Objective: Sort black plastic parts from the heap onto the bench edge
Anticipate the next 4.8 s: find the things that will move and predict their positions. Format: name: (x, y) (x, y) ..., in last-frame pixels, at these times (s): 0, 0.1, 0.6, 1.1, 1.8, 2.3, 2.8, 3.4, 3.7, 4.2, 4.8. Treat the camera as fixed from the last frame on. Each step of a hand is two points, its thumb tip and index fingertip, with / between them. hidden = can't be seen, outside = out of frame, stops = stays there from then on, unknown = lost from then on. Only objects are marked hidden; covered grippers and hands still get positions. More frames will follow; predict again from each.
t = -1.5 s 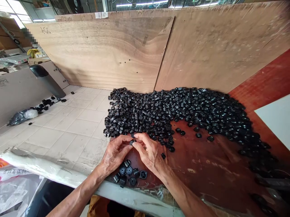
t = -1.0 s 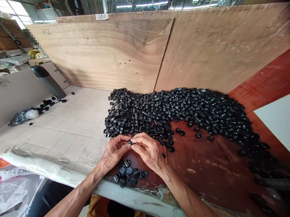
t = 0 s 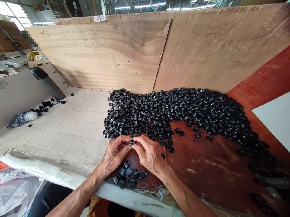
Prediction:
right hand: (135, 143)/(132, 142) (136, 143)/(133, 143) (137, 142)/(132, 141) (136, 141)/(132, 145) (131, 147)/(133, 148) (135, 144)/(136, 152) (135, 146)/(132, 144) (134, 144)/(133, 146) (134, 144)/(132, 144) (134, 144)/(132, 146) (132, 144)/(133, 147)

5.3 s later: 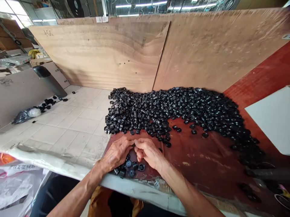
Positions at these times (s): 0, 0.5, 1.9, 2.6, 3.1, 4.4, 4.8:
left hand: (129, 148)/(135, 144) (129, 156)/(135, 156) (116, 138)/(113, 128) (121, 142)/(123, 138) (121, 145)/(122, 141) (119, 143)/(123, 138) (118, 142)/(121, 137)
right hand: (132, 140)/(135, 150) (129, 192)/(133, 156) (142, 137)/(153, 129) (131, 142)/(129, 137) (130, 143)/(129, 139) (124, 139)/(124, 145) (123, 140)/(122, 141)

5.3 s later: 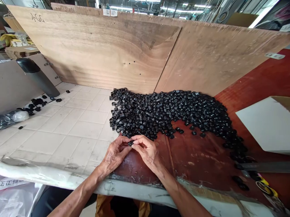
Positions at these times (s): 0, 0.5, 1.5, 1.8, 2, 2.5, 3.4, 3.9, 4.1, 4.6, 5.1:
black plastic cap: (130, 143) (131, 144) (132, 144) (131, 144) (131, 143) (131, 145) (132, 167) stops
left hand: (131, 146)/(131, 142) (130, 147)/(131, 143) (129, 147)/(132, 143) (129, 147)/(131, 142) (129, 147)/(131, 142) (129, 147)/(131, 144) (130, 146)/(132, 143) (132, 146)/(124, 147) (133, 147)/(129, 146) (133, 146)/(130, 141) (134, 147)/(131, 142)
right hand: (133, 145)/(134, 145) (133, 146)/(131, 142) (135, 145)/(132, 142) (134, 145)/(135, 151) (132, 148)/(135, 151) (133, 148)/(132, 147) (139, 145)/(134, 140) (136, 145)/(133, 142) (136, 146)/(131, 142) (136, 145)/(133, 140) (135, 145)/(133, 139)

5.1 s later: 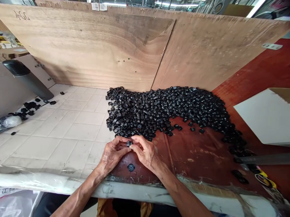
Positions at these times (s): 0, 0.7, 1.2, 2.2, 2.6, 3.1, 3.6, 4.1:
right hand: (132, 145)/(131, 140) (133, 145)/(132, 139) (133, 145)/(133, 148) (133, 146)/(130, 143) (133, 143)/(131, 147) (133, 145)/(129, 143) (133, 145)/(131, 139) (132, 145)/(131, 146)

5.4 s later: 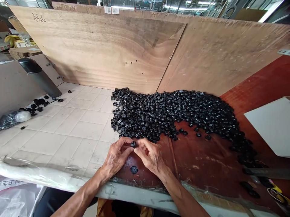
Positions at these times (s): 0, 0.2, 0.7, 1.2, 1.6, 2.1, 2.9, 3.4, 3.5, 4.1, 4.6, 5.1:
black plastic cap: (134, 144) (133, 145) (133, 144) (134, 146) (135, 163) (148, 170) stops
black plastic cap: hidden hidden hidden hidden hidden hidden (132, 142) (134, 144) (134, 144) (134, 145) (133, 144) (133, 148)
left hand: (134, 147)/(133, 144) (134, 147)/(133, 144) (134, 148)/(134, 144) (134, 148)/(133, 145) (134, 162)/(133, 161) (129, 144)/(132, 139) (131, 145)/(132, 141) (133, 146)/(134, 141) (134, 147)/(135, 142) (133, 148)/(135, 143) (133, 148)/(134, 143) (132, 151)/(135, 146)
right hand: (136, 147)/(138, 153) (136, 147)/(137, 150) (138, 145)/(137, 149) (137, 148)/(136, 148) (136, 152)/(139, 156) (140, 146)/(137, 144) (137, 145)/(134, 140) (137, 145)/(135, 141) (136, 144)/(135, 141) (138, 144)/(137, 148) (136, 147)/(135, 147) (136, 149)/(137, 152)

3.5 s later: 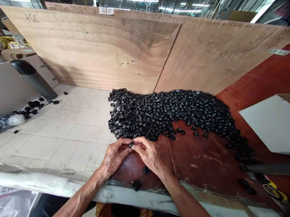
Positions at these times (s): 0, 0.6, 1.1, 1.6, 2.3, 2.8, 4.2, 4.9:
black plastic cap: (131, 145) (131, 146) (130, 145) (131, 149) (130, 171) stops
left hand: (131, 148)/(132, 143) (131, 149)/(132, 144) (130, 149)/(131, 144) (129, 152)/(132, 148) (124, 145)/(125, 142) (127, 150)/(128, 145) (132, 150)/(129, 145) (132, 153)/(132, 147)
right hand: (134, 145)/(132, 142) (136, 145)/(135, 149) (133, 149)/(133, 148) (134, 150)/(134, 154) (145, 144)/(143, 142) (140, 147)/(138, 145) (136, 148)/(136, 149) (134, 148)/(135, 147)

